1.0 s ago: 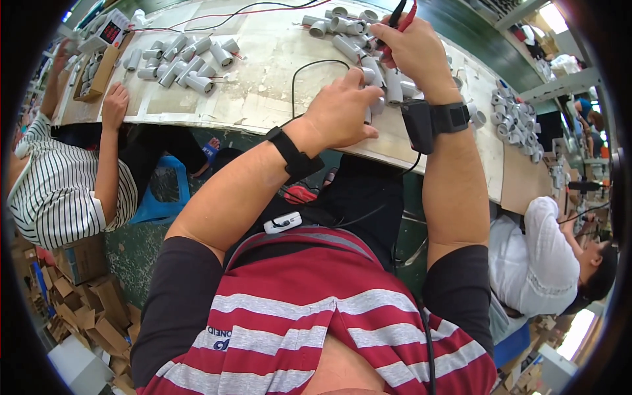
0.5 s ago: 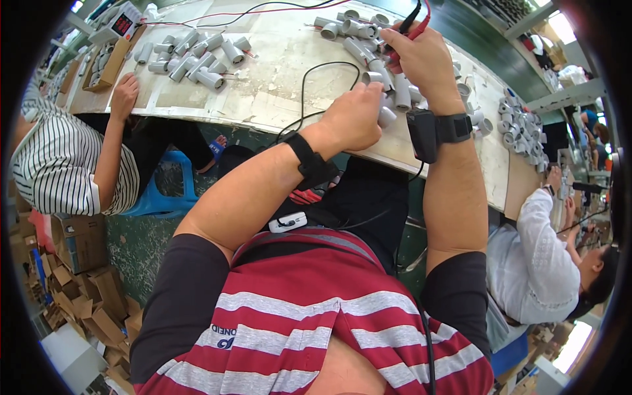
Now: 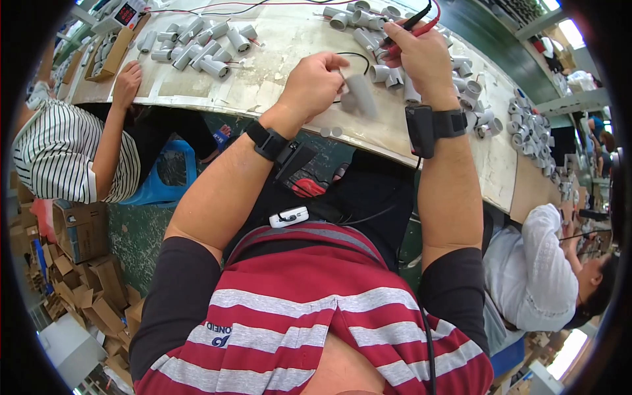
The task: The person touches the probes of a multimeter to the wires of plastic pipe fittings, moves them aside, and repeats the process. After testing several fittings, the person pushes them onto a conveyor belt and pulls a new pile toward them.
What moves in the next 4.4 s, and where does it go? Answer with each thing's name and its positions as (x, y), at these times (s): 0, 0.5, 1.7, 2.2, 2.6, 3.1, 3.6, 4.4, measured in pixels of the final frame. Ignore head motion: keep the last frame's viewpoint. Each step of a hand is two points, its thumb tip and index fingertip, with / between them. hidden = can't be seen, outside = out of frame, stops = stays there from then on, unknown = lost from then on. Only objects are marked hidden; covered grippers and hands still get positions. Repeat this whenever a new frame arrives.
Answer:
gray plastic pipe fitting with wires: (359, 95) (383, 73) (274, 47) (283, 48) (284, 50) (284, 51) (278, 52) hidden
red and black multimeter probes: (411, 27) (420, 27) (361, 46) (353, 46) (345, 42) (344, 46) (340, 25) (350, 35)
left hand: (335, 84)/(345, 71) (365, 97)/(375, 87) (288, 48)/(272, 40) (305, 54)/(282, 45) (306, 56)/(283, 47) (304, 56)/(283, 46) (294, 57)/(278, 45) unknown
right hand: (389, 24)/(389, 31) (395, 29)/(402, 34) (337, 43)/(339, 47) (327, 43)/(328, 50) (323, 45)/(331, 52) (325, 44)/(327, 50) (330, 26)/(331, 39) (324, 34)/(330, 37)

